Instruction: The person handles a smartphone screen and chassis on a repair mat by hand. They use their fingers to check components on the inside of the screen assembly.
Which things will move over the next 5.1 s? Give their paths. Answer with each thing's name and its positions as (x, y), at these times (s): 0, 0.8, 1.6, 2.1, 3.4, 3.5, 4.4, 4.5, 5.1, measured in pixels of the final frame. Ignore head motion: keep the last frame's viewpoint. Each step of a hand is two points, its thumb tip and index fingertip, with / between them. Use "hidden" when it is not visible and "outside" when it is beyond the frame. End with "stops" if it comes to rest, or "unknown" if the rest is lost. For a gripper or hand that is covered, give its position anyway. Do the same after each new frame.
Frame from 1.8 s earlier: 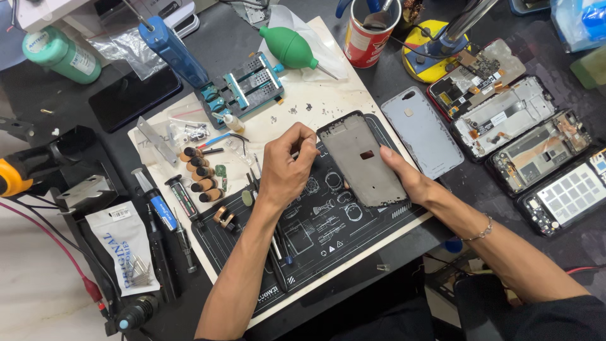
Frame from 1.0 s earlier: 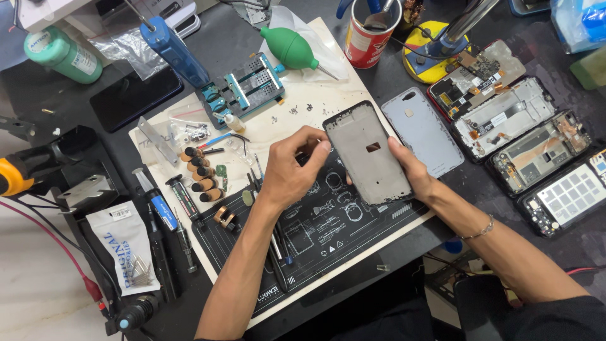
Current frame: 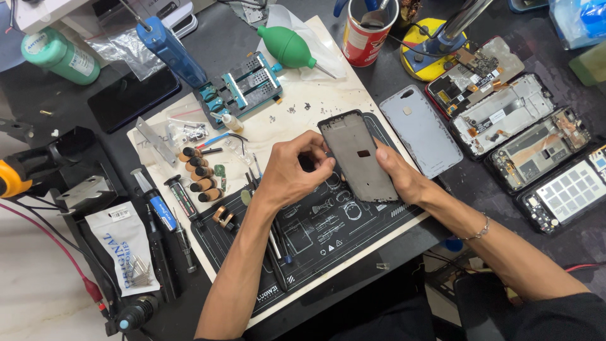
right hand: (380, 148)/(347, 146) (380, 145)/(347, 155) (379, 146)/(349, 152) (373, 158)/(345, 138) (370, 157)/(345, 137) (368, 158)/(344, 132) (370, 154)/(346, 134) (370, 153)/(345, 141) (372, 156)/(349, 134)

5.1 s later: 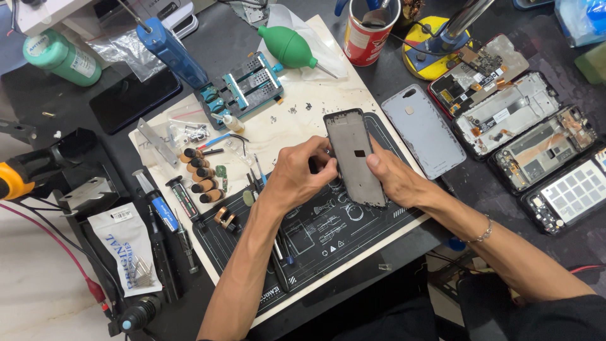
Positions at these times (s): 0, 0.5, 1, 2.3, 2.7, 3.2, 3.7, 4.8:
right hand: (372, 156)/(349, 134) (366, 163)/(347, 138) stops

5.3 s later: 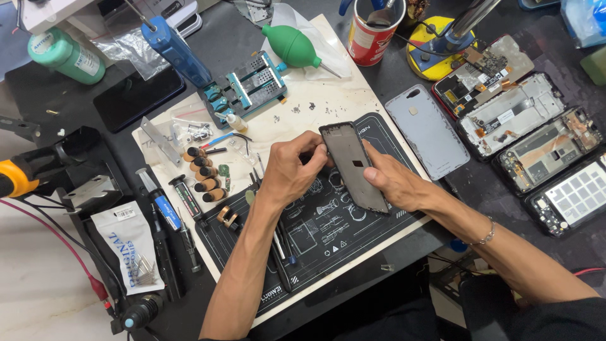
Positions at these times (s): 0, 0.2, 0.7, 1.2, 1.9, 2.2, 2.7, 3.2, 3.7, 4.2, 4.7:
right hand: (367, 171)/(348, 145) (369, 168)/(349, 141) (368, 172)/(351, 142) (374, 165)/(348, 140) (370, 172)/(353, 137) (366, 180)/(348, 156) (367, 181)/(348, 159) (366, 181)/(350, 162) (364, 182)/(350, 162) (367, 181)/(349, 155) (364, 179)/(350, 156)

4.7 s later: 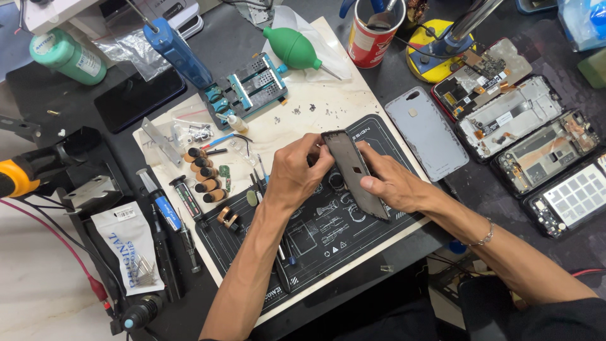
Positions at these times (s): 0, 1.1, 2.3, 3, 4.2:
grey smartphone chassis with black rim: (355, 174) (358, 169) (356, 171) (369, 156) (357, 158)
left hand: (328, 147)/(324, 143) (328, 150)/(326, 141) (324, 142)/(322, 145) (321, 148)/(317, 145) (338, 166)/(335, 160)
right hand: (363, 180)/(350, 157) (370, 172)/(362, 136) (367, 175)/(349, 148) (390, 144)/(352, 161) (380, 169)/(354, 137)

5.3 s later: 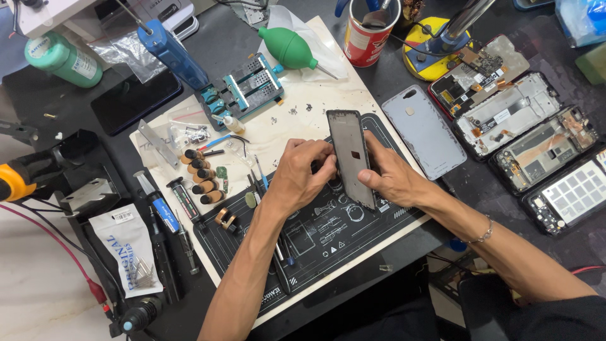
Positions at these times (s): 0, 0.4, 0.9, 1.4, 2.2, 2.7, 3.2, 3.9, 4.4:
left hand: (334, 160)/(333, 156) (334, 163)/(332, 153) (335, 161)/(331, 155) (329, 158)/(330, 144) (335, 168)/(331, 156) (335, 163)/(329, 158) (335, 168)/(333, 157) (332, 160)/(328, 153) (328, 154)/(329, 148)
right hand: (361, 175)/(350, 141) (363, 179)/(351, 136) (360, 181)/(349, 141) (361, 183)/(348, 144) (359, 187)/(348, 148) (358, 189)/(348, 148) (360, 187)/(347, 148) stops

